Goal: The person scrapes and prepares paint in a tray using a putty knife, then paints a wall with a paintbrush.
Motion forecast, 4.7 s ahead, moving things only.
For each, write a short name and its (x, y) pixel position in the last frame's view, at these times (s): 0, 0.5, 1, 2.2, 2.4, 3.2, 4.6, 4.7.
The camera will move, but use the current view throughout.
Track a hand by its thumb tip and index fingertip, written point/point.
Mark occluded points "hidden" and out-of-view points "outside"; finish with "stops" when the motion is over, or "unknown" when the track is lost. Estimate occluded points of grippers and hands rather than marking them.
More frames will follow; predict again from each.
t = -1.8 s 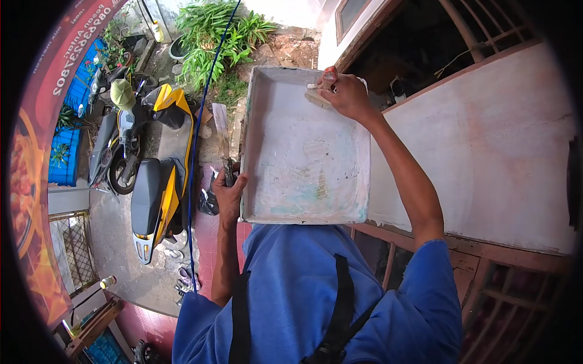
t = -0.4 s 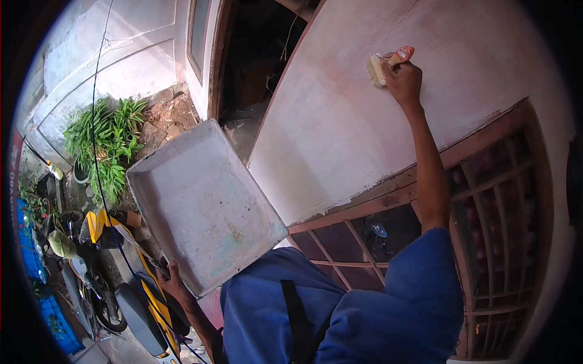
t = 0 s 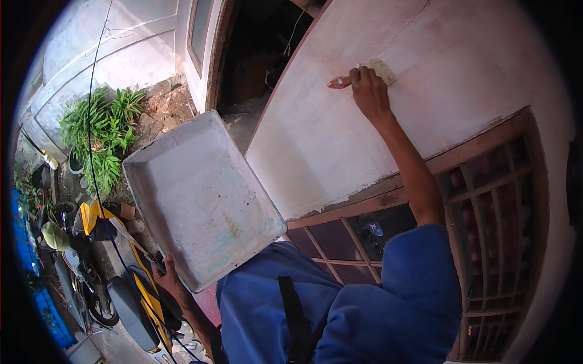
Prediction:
paintbrush with red-tipped handle: (364, 77) (417, 39) (396, 47) (391, 20) hidden hidden (380, 100) (349, 129)
right hand: (358, 79)/(358, 75) (413, 44)/(414, 40) (392, 45)/(396, 52) (390, 13)/(390, 13) outside outside (376, 109)/(374, 103) (352, 126)/(350, 121)

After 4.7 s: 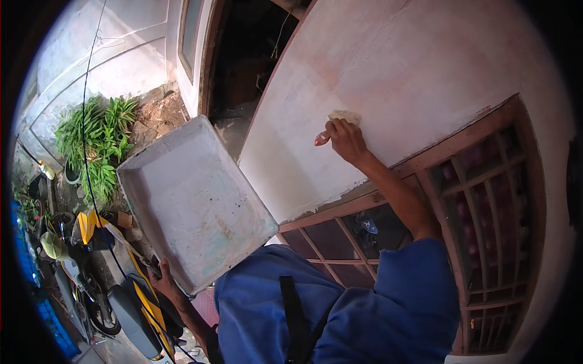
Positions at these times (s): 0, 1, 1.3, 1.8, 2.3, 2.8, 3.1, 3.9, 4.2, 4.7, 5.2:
paintbrush with red-tipped handle: (336, 127) (342, 40) (285, 98) (242, 88) (170, 148) (171, 141) (206, 145) (318, 60) (312, 36) (322, 13) (270, 101)
right hand: (339, 125)/(337, 120) (336, 46)/(334, 40) (289, 97)/(286, 95) (241, 87)/(240, 78) (168, 153)/(168, 143) (168, 147)/(169, 140) (212, 135)/(210, 132) (314, 57)/(319, 58) (313, 38)/(313, 36) (318, 19)/(319, 18) (275, 96)/(271, 94)

